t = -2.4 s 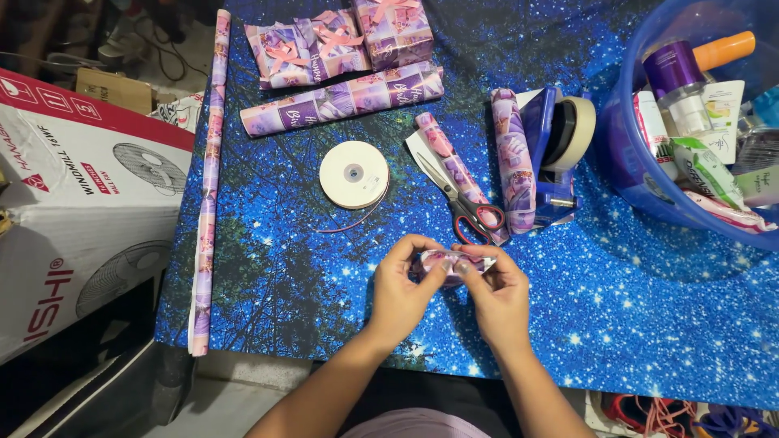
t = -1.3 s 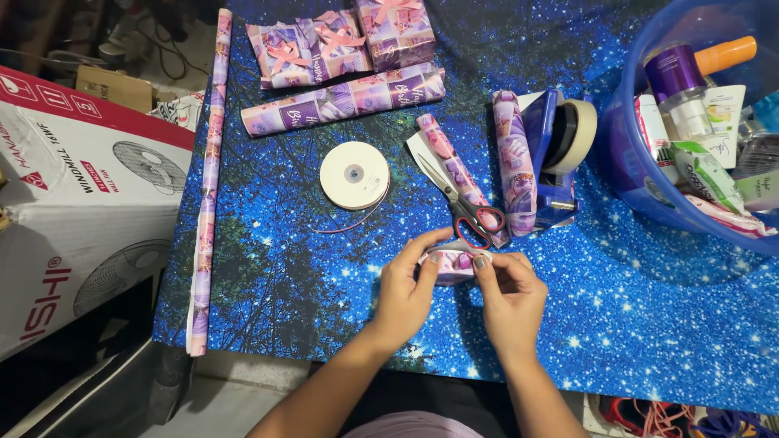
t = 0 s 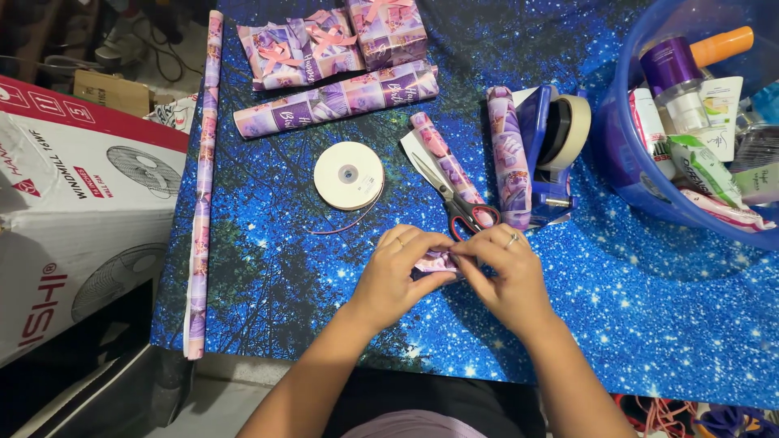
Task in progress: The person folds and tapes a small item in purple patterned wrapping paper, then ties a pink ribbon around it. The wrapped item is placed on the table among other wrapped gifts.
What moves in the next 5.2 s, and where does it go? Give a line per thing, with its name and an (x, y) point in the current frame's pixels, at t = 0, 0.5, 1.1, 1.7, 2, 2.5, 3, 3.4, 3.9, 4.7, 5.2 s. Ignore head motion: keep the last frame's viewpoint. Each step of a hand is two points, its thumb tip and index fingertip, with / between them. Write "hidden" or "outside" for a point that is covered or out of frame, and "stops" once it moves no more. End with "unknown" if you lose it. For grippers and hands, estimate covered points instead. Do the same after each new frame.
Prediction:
small gift in purple patterned paper: (436, 262) (437, 262) (439, 264) (437, 264) (448, 284) (436, 300) (439, 308) (437, 273) (439, 275) stops
left hand: (453, 278)/(448, 245) (451, 284)/(450, 253) (447, 283)/(451, 248) (437, 249)/(436, 237) (443, 273)/(441, 242) (434, 297)/(441, 260) (438, 305)/(453, 275) (427, 287)/(434, 269) (426, 291)/(430, 279) (425, 296)/(420, 282) (428, 295)/(433, 271)
right hand: (460, 261)/(458, 247) (454, 272)/(462, 259) (457, 263)/(460, 254) (482, 268)/(504, 225) (461, 276)/(460, 242) (479, 280)/(473, 266) (486, 288)/(478, 278) (471, 281)/(466, 271) (461, 292)/(458, 275) (478, 287)/(466, 272) (448, 297)/(443, 273)

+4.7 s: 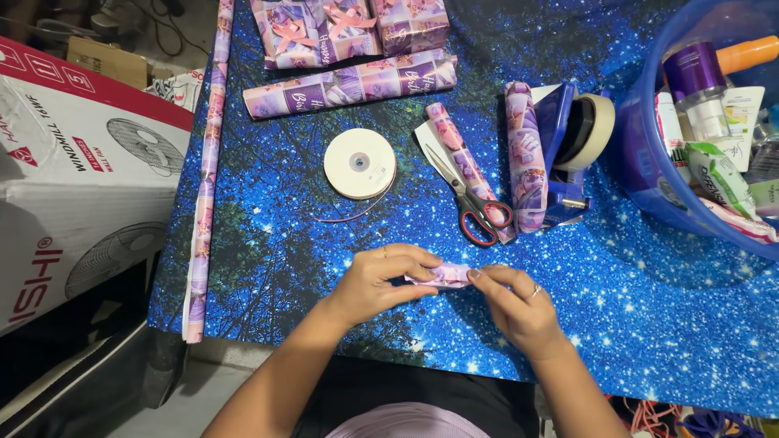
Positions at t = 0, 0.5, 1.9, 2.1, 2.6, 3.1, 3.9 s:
small gift in purple patterned paper: (443, 276) (445, 276) (556, 263) (554, 279) (521, 286) (486, 287) (480, 284)
left hand: (431, 292)/(427, 278) (435, 292)/(441, 267) (557, 264)/(561, 243) (549, 288)/(555, 267) (511, 306)/(519, 283) (473, 304)/(481, 279) (469, 305)/(470, 280)
right hand: (484, 285)/(474, 270) (454, 294)/(452, 270) (598, 198)/(592, 197) (609, 198)/(601, 206) (593, 214)/(628, 203) (580, 223)/(575, 225) (556, 241)/(551, 246)

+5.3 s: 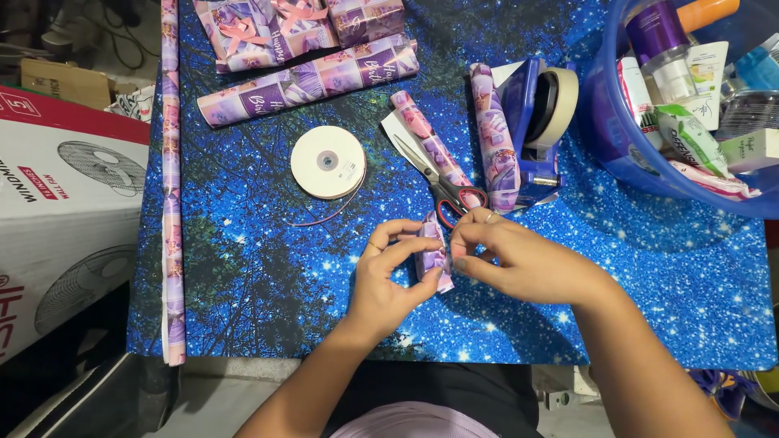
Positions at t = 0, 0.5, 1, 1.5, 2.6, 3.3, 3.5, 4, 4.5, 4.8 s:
small gift in purple patterned paper: (433, 255) (440, 260) (440, 259) (442, 260) (427, 265) (444, 292) (442, 292) (442, 284) (415, 266) (424, 246)
left hand: (438, 273)/(438, 246) (440, 279)/(443, 249) (441, 280)/(446, 246) (442, 280)/(446, 247) (423, 287)/(427, 224) (436, 313)/(424, 240) (431, 309)/(418, 238) (397, 269)/(425, 252) (405, 265)/(400, 238) (398, 278)/(380, 260)
right hand: (455, 266)/(462, 261) (459, 255)/(468, 251) (454, 264)/(458, 221) (445, 261)/(459, 216) (494, 253)/(493, 228) (467, 314)/(464, 274) (463, 316)/(451, 284) (453, 302)/(466, 258) (442, 283)/(435, 272) (448, 261)/(437, 256)

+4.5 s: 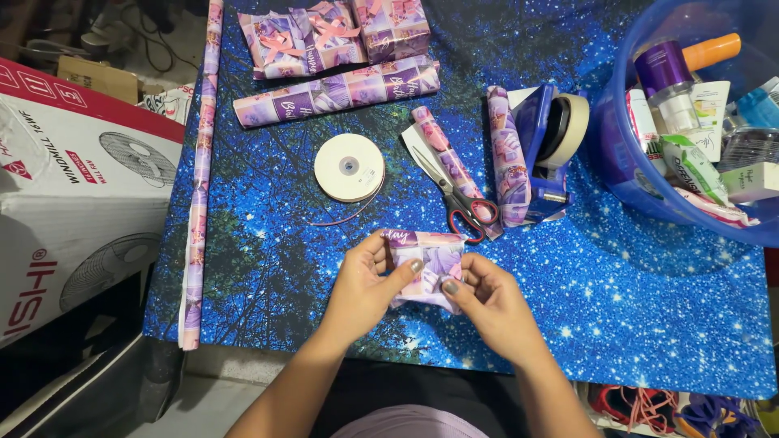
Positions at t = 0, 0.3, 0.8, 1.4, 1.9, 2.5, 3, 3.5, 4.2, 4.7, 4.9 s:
small gift in purple patterned paper: (425, 269) (434, 251) (413, 267) (301, 212) (275, 191) (307, 180) stops
white ribbon spool: (349, 167) (349, 167) (349, 167) (349, 167) (340, 174) (383, 209) (396, 240) (395, 259) (383, 267) stops
pink ribbon: (347, 219) (347, 219) (347, 219) (347, 219) (347, 219) (347, 219) (441, 220) (429, 302) (468, 264) (474, 254) (459, 254)
left hand: (417, 265)/(413, 240) (409, 278)/(393, 260) (414, 279)/(413, 254) (287, 213)/(293, 193) (260, 182)/(245, 166) (363, 219)/(333, 164) (364, 264)/(419, 208) (410, 268)/(407, 215) (459, 275)/(462, 261) (441, 267)/(446, 234) (409, 287)/(423, 233)
right hand: (450, 286)/(444, 276) (457, 266)/(446, 261) (434, 283)/(426, 267) (395, 249)/(396, 229) (329, 210)/(337, 143) (422, 242)/(438, 233) (446, 238)/(450, 234) (430, 253)/(432, 246) (473, 275)/(473, 263) (491, 273)/(488, 261) (499, 266)/(500, 258)

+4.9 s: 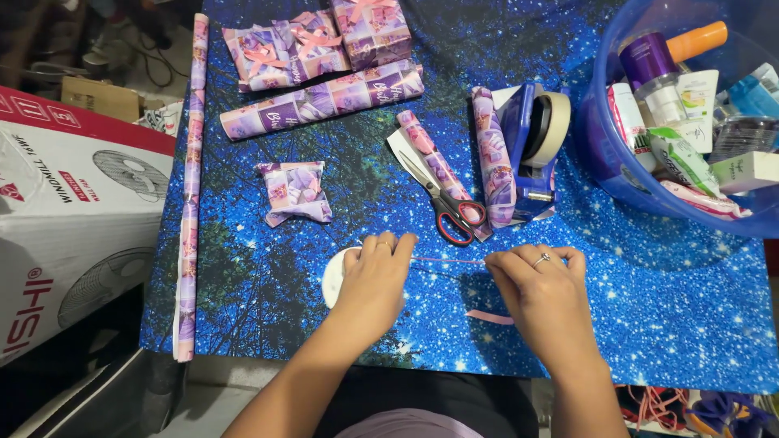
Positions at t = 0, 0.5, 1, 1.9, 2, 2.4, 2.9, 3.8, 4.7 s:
pink ribbon: (448, 260) (466, 255) (419, 236) (417, 260) (417, 250) (437, 251) (423, 249) (411, 257) (409, 250)
left hand: (403, 294)/(414, 240) (432, 259)/(431, 255) (394, 235)/(391, 239) (410, 247)/(412, 247) (410, 251)/(404, 232) (430, 260)/(418, 262) (408, 247)/(407, 243) (414, 258)/(414, 245) (407, 245)/(403, 239)
right hand: (490, 272)/(490, 263) (494, 272)/(493, 262) (453, 248)/(458, 246) (420, 265)/(435, 250) (429, 259)/(437, 242) (456, 267)/(455, 255) (441, 262)/(438, 263) (426, 269)/(439, 256) (438, 252)/(452, 249)

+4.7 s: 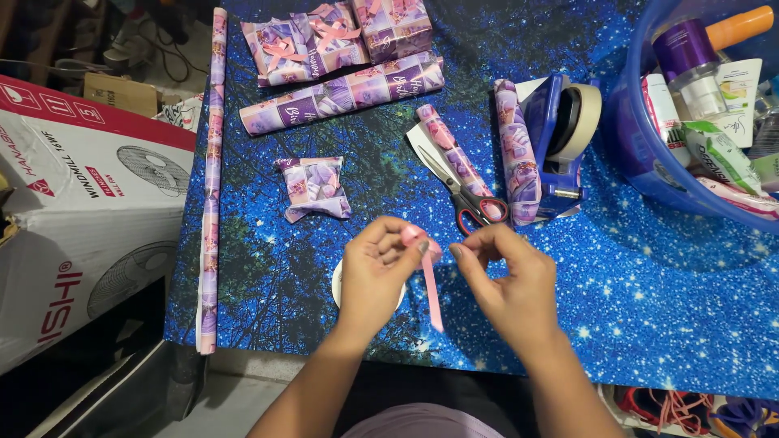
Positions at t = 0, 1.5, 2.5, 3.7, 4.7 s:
pink ribbon: (425, 248) (420, 247) (426, 256) (424, 252) (437, 275)
left hand: (422, 243)/(418, 237) (423, 249)/(423, 238) (427, 256)/(424, 246) (422, 249)/(420, 236) (435, 276)/(436, 274)
right hand: (455, 250)/(469, 247) (448, 272)/(449, 263) (455, 265)/(461, 260) (438, 284)/(436, 277) (449, 291)/(445, 236)

